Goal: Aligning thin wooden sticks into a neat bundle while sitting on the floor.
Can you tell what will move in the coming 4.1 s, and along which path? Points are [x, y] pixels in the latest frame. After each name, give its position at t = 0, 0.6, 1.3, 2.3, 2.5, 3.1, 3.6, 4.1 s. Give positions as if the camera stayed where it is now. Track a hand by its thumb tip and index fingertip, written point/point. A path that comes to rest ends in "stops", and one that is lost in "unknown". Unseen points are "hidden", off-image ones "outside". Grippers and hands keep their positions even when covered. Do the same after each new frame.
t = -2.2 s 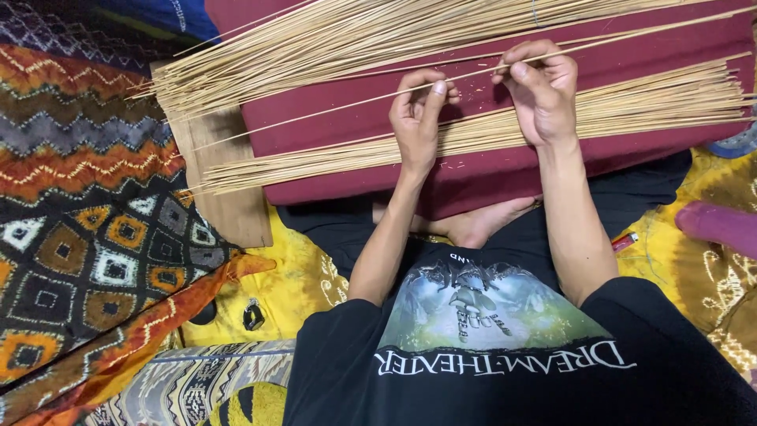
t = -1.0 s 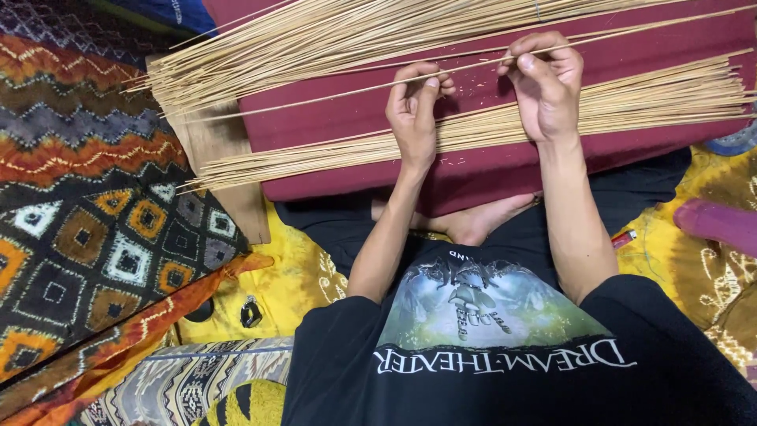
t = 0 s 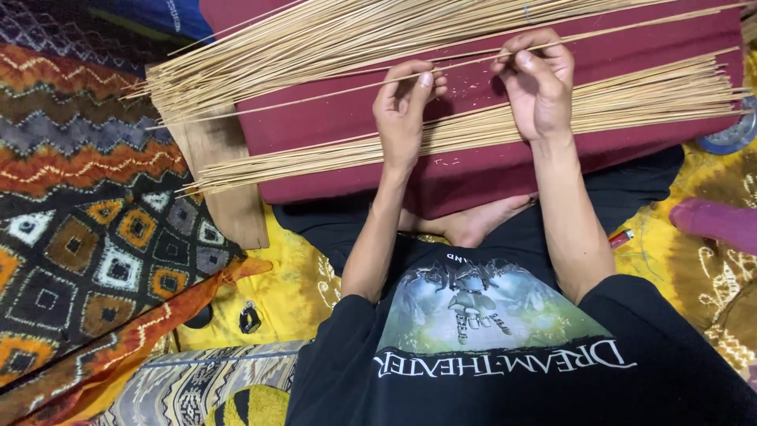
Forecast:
thin wooden stick: [447, 67] [461, 69] [476, 61] [475, 60] [485, 65] stops
right hand: [520, 59]/[523, 45] [505, 69]/[506, 54] [523, 56]/[522, 45] [536, 47]/[534, 40] [508, 65]/[510, 52] [520, 51]/[519, 46] [531, 44]/[516, 51] [520, 51]/[522, 52]

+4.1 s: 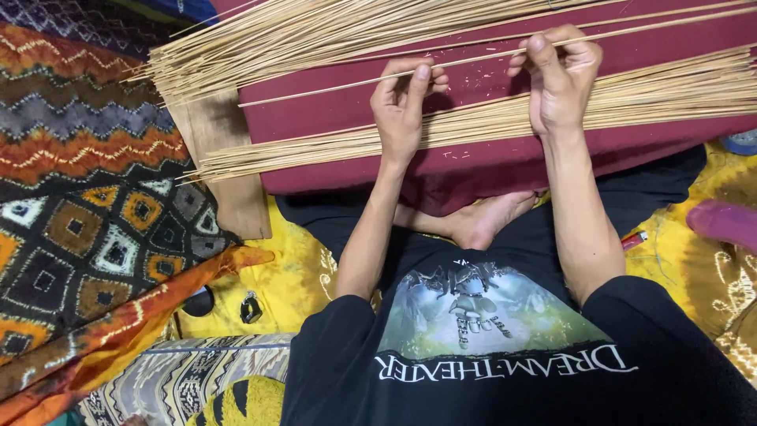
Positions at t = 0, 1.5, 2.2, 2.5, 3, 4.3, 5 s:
thin wooden stick: [499, 54] [500, 41] [555, 36] [554, 30] [553, 29] [506, 43] [490, 48]
left hand: [426, 73]/[430, 61] [418, 67]/[422, 55] [411, 65]/[415, 54] [376, 69]/[382, 57] [349, 76]/[321, 62] [402, 66]/[401, 53] [411, 70]/[399, 63]
right hand: [534, 45]/[536, 46] [540, 34]/[536, 26] [530, 43]/[530, 32] [555, 28]/[549, 26] [562, 24]/[553, 27] [539, 38]/[535, 29] [537, 41]/[535, 32]

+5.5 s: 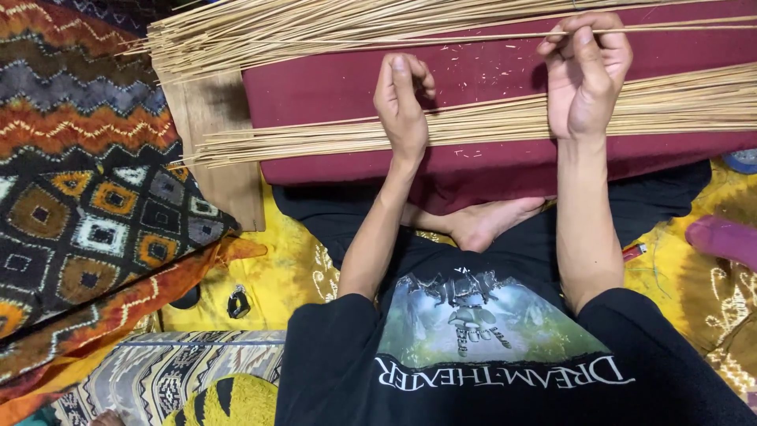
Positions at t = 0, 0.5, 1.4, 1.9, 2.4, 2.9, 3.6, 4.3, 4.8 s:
thin wooden stick: [520, 35] [521, 33] [514, 37] [512, 36] [508, 34] [507, 33] [504, 30] [495, 35] [474, 45]
left hand: [399, 65]/[423, 74] [476, 77]/[464, 67] [419, 61]/[414, 45] [422, 60]/[415, 45] [413, 61]/[413, 41] [410, 59]/[411, 49] [387, 60]/[375, 51] [400, 56]/[407, 43] [404, 59]/[414, 45]
right hand: [584, 32]/[580, 25] [585, 29]/[580, 24] [586, 28]/[584, 20] [593, 25]/[589, 18] [598, 23]/[598, 11] [597, 24]/[599, 11] [600, 22]/[601, 7] [600, 22]/[600, 13] [577, 33]/[574, 25]

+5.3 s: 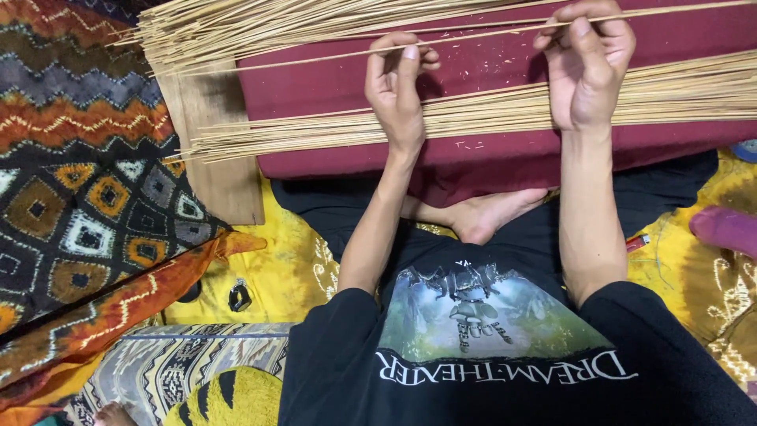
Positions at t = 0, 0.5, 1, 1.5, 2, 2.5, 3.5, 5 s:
thin wooden stick: [467, 37] [459, 44] [452, 48] [451, 50] [443, 47] [427, 43] [392, 50] [379, 55]
left hand: [412, 51]/[413, 37] [433, 57]/[421, 38] [448, 61]/[425, 39] [454, 62]/[421, 34] [450, 62]/[438, 32] [391, 52]/[422, 35] [397, 50]/[400, 36] [421, 53]/[418, 40]
right hand: [576, 25]/[572, 13] [561, 36]/[563, 21] [543, 47]/[544, 31] [535, 51]/[533, 38] [554, 39]/[553, 25] [576, 24]/[569, 17] [582, 21]/[580, 11] [582, 28]/[557, 21]

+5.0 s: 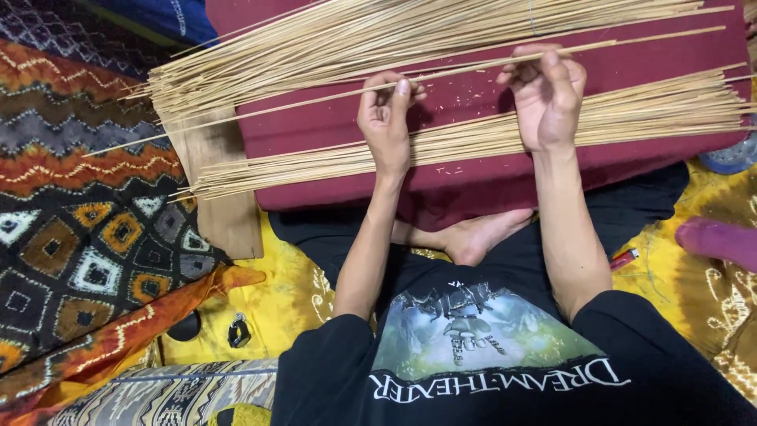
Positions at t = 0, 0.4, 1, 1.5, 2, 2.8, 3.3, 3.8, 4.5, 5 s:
thin wooden stick: [367, 90] [353, 93] [352, 94] [361, 107] [369, 102] [371, 99] [352, 94] [366, 103] [380, 95] [441, 102]
left hand: [405, 86]/[402, 75] [409, 85]/[404, 77] [410, 84]/[405, 76] [434, 97]/[430, 86] [424, 93]/[419, 81] [423, 93]/[419, 81] [406, 87]/[403, 78] [422, 96]/[418, 85] [404, 91]/[402, 84] [304, 116]/[318, 111]
right hand: [548, 58]/[526, 53] [525, 66]/[516, 57] [534, 59]/[527, 49] [495, 83]/[495, 75] [505, 79]/[508, 72] [509, 82]/[508, 96] [520, 64]/[516, 55] [513, 75]/[513, 61] [565, 50]/[568, 43] unknown

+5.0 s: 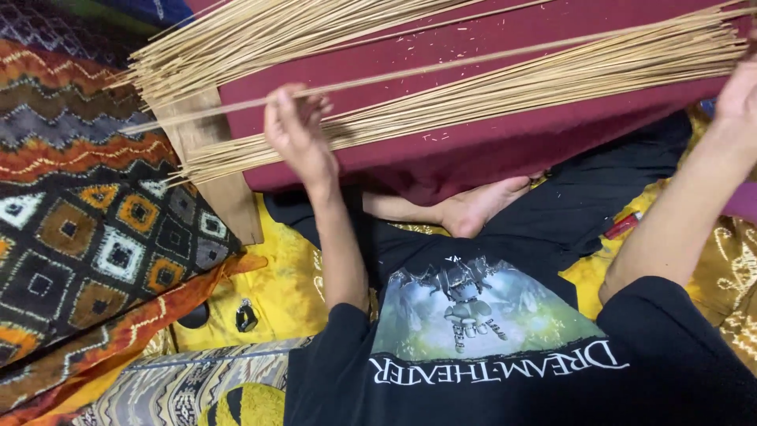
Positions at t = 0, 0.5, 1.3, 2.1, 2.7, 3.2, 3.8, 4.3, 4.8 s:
thin wooden stick: hidden hidden hidden [313, 33] [324, 39] [321, 6] [324, 13] [325, 17] [316, 15]
left hand: [288, 93]/[302, 86] [326, 135]/[323, 139] [415, 125]/[398, 99] [443, 51]/[445, 25] [292, 34]/[301, 26] outside outside stops

